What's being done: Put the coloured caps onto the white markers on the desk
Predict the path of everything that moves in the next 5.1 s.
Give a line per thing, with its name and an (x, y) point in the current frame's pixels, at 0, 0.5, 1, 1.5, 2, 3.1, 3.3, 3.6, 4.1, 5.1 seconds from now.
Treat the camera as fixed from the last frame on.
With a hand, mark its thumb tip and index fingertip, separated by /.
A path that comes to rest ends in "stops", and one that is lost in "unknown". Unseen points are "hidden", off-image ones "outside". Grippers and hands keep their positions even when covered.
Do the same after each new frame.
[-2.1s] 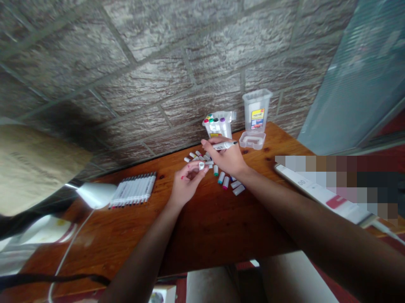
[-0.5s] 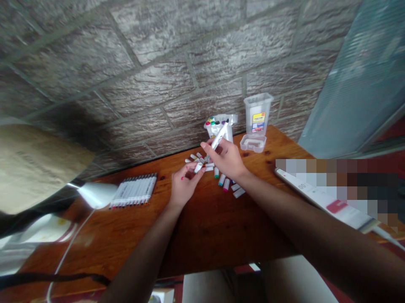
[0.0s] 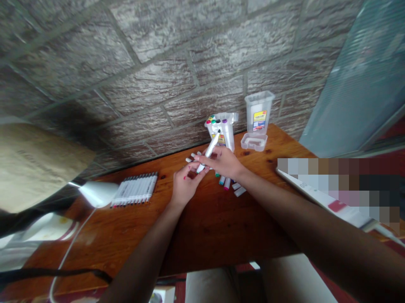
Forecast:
white marker: (211, 148) (213, 155) (212, 154) (214, 148) (210, 146) (197, 148) (193, 153) (195, 151) (194, 154) (191, 161)
white marker cap with green end: (201, 168) (196, 167) (196, 167) (199, 166) (203, 167) (209, 159) (208, 160) (209, 158) hidden hidden
left hand: (207, 171)/(203, 168) (202, 168)/(196, 166) (202, 169)/(196, 166) (204, 168)/(201, 168) (208, 172)/(207, 181) (199, 165)/(199, 175) (202, 169)/(202, 177) (204, 170)/(203, 180) (207, 172)/(205, 181) (206, 173)/(204, 183)
right hand: (194, 158)/(200, 164) (193, 158)/(200, 165) (193, 169)/(196, 166) (194, 157)/(203, 166) stops

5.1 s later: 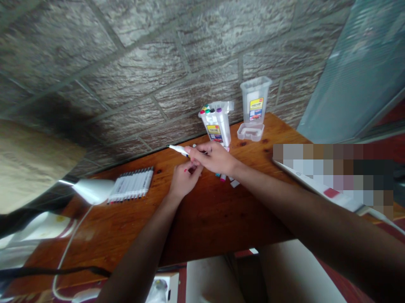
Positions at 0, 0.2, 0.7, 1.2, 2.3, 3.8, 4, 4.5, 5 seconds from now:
white marker: (185, 152) (185, 150) (188, 157) (182, 158) (177, 162) (187, 161) (188, 160) (187, 161) (190, 162)
white marker cap with green end: hidden hidden (200, 160) (197, 161) (186, 173) hidden hidden hidden hidden
white marker cap with green end: hidden hidden hidden hidden (214, 140) (196, 136) (194, 143) (191, 143) (193, 152)
left hand: (202, 164)/(200, 175) (202, 164)/(200, 173) (184, 150)/(190, 157) (174, 151)/(181, 154) (182, 149)/(186, 157) (195, 156)/(194, 162) (195, 157)/(195, 163) (195, 157)/(194, 163) (195, 159)/(194, 166)
right hand: (185, 149)/(196, 165) (186, 147)/(194, 163) (190, 162)/(188, 165) (203, 145)/(201, 149) (212, 135)/(217, 145) (196, 137)/(197, 132) (192, 144)/(194, 139) (191, 145)/(194, 141) (192, 158)/(189, 154)

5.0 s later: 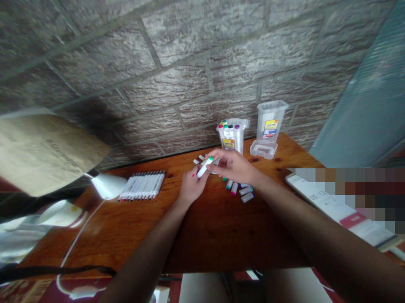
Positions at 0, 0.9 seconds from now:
white marker: (202, 171) (214, 166)
white marker cap with green end: (209, 162) (215, 146)
left hand: (209, 169)/(206, 175) (219, 175)/(216, 185)
right hand: (208, 168)/(205, 163) (207, 154)/(211, 160)

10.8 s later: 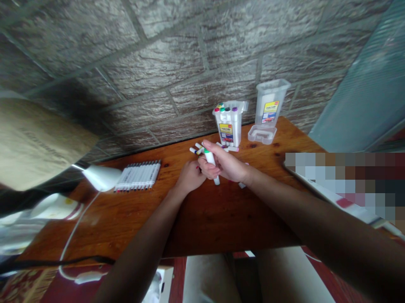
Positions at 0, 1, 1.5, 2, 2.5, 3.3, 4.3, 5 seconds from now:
right hand: (202, 136)/(212, 164) (199, 143)/(214, 161) (199, 141)/(205, 170) (189, 159)/(210, 174) (188, 162)/(210, 175) (188, 164)/(210, 176) stops

